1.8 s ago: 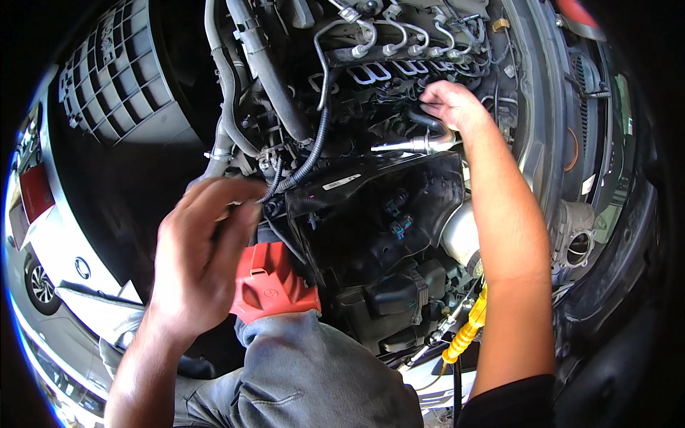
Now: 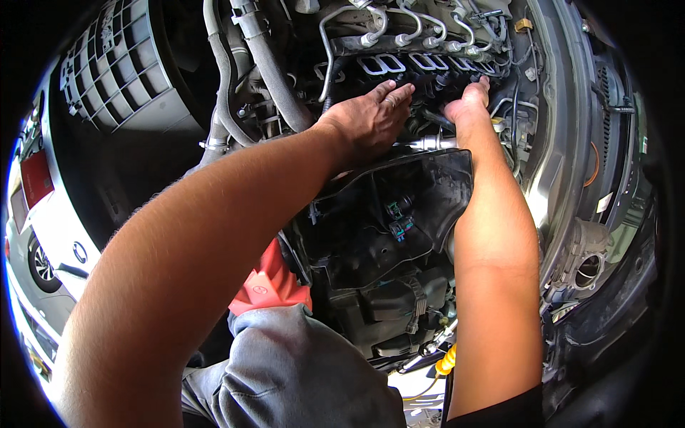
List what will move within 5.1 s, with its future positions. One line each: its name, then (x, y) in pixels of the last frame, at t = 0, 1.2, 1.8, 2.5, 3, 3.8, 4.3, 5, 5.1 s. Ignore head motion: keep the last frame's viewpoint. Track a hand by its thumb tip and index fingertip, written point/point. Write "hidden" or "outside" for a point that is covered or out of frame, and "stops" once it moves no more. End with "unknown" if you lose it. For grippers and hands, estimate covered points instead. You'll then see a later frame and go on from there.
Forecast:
black plastic intake manifold: (426, 90) (425, 87) (425, 87) (418, 82) (410, 82) (442, 76) (441, 82) (446, 75) (450, 77)
left hand: (385, 132)/(406, 106) (385, 122)/(400, 105) (382, 124)/(398, 103) (374, 132)/(399, 89) (116, 243)/(98, 227) (115, 241)/(80, 221) (119, 242)/(83, 220) (116, 235)/(81, 218) (116, 235)/(80, 218)
right hand: (479, 78)/(466, 82) (483, 73)/(473, 79) (481, 71)/(470, 77) (466, 70)/(461, 72) (497, 49)/(488, 54) (427, 81)/(413, 90) (413, 63)/(412, 81) (423, 71)/(425, 88) (425, 68)/(428, 79)

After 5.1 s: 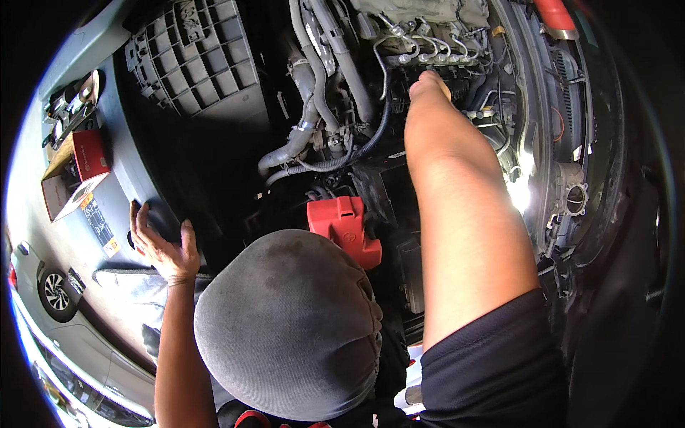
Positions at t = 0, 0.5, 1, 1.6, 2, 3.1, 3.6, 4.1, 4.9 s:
black plastic intake manifold: (448, 81) (418, 88) (414, 87) (417, 89) (426, 92) (415, 87) (419, 91) (417, 91) (414, 95)
left hand: (182, 222)/(143, 204) (178, 219)/(140, 205) (177, 221)/(140, 205) (180, 223)/(143, 206) (180, 223)/(142, 206) (210, 178)/(188, 152) (407, 94)/(406, 122) (392, 79)/(386, 115) (402, 79)/(382, 100)
right hand: (428, 77)/(430, 85) (421, 74)/(431, 85) (420, 71)/(426, 79) (421, 74)/(424, 79) (432, 84)/(438, 94) (458, 69)/(460, 74) (459, 69)/(446, 70) (455, 72)/(447, 74) (454, 72)/(447, 70)

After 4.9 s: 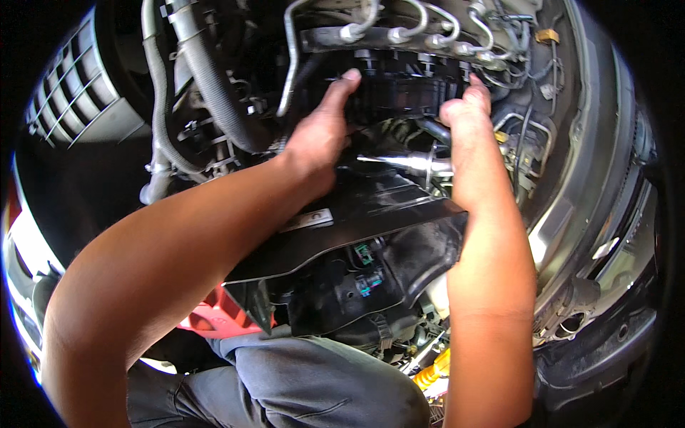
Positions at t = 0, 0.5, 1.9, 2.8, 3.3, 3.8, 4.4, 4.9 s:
black plastic intake manifold: (391, 94) (390, 89) (385, 87) (397, 90) (405, 88) (402, 90) (388, 81) (386, 80)
left hand: (358, 69)/(339, 95) (358, 67)/(334, 98) (365, 79)/(341, 90) (365, 69)/(346, 95) (370, 76)/(354, 101) (348, 73)/(329, 104) (333, 78)/(330, 114) (329, 84)/(312, 114)

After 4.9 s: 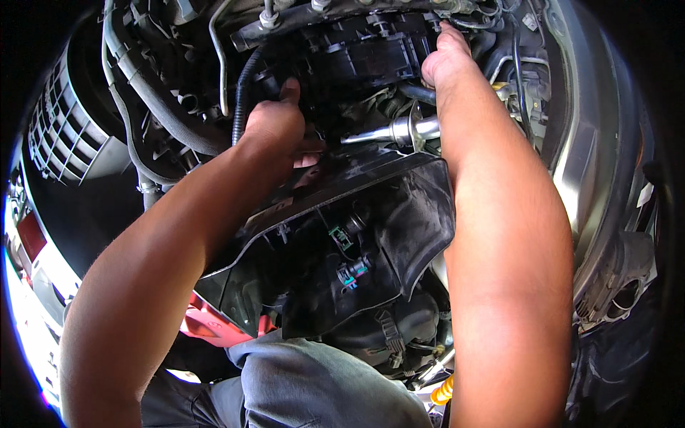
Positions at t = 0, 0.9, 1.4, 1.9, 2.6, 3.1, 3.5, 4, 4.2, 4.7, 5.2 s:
black plastic intake manifold: (359, 59) (360, 56) (366, 54) (355, 49) (345, 50) (348, 51) (343, 75) (343, 85) (340, 83) (342, 67) (357, 48)
black corrugated wiring loom: (239, 123) (239, 123) (239, 123) (241, 145) (245, 175) (246, 174) (239, 184) (239, 181) (239, 179) hidden hidden
left hand: (295, 78)/(294, 112) (343, 67)/(326, 62) (351, 74)/(320, 40) (331, 52)/(323, 35) (271, 12)/(258, 35) (274, 14)/(258, 33) (282, 15)/(276, 35) (285, 20)/(278, 35) (282, 19)/(268, 35) (282, 20)/(266, 38) (273, 17)/(258, 43)
right hand: (442, 21)/(428, 21) (444, 26)/(441, 31) (445, 32)/(443, 40) (428, 28)/(426, 26) (436, 26)/(430, 29) (432, 26)/(426, 25) (367, 45)/(358, 49) (355, 63)/(334, 57) (342, 61)/(323, 54) (332, 53)/(356, 42) (333, 59)/(374, 51)

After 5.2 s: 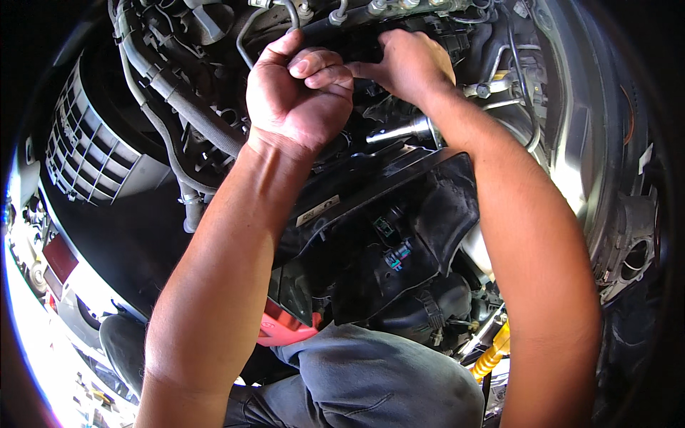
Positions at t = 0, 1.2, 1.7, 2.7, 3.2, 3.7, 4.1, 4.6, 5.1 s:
black plastic intake manifold: (369, 53) (409, 57) (382, 66) (372, 71) (370, 68) (371, 66) (385, 65) (392, 66) (419, 60)
left hand: (295, 34)/(286, 59) (296, 39)/(289, 65) (367, 51)/(354, 44) (338, 74)/(322, 105) (339, 81)/(317, 100) (327, 66)/(329, 108) (338, 69)/(337, 105) (339, 66)/(355, 113) (299, 201)/(309, 162)
right hand: (349, 66)/(384, 54) (334, 63)/(341, 57) (376, 57)/(381, 60) (420, 24)/(430, 35) (437, 16)/(425, 20) (435, 20)/(435, 22) (441, 22)/(438, 21) (447, 21)/(440, 23) (454, 28)/(453, 36)

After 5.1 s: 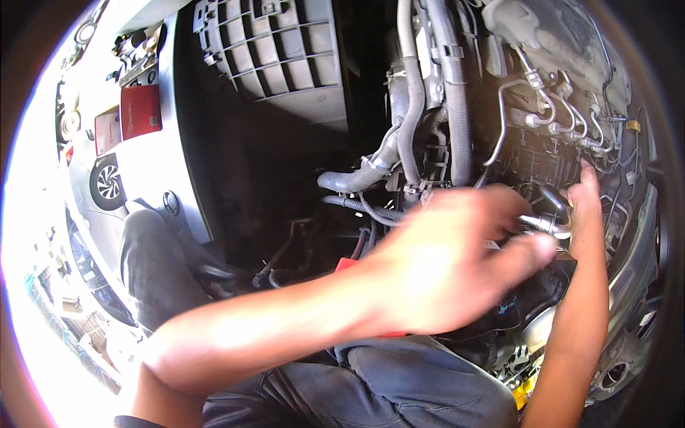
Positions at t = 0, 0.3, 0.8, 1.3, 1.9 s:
left hand: (539, 252)/(509, 217) (204, 158)/(155, 157) (221, 162)/(162, 156) (224, 162)/(165, 155) (230, 168)/(180, 144)
right hand: (581, 157)/(574, 160) (529, 163)/(525, 142) (483, 177)/(480, 146) (484, 173)/(477, 153) (522, 403)/(522, 347)

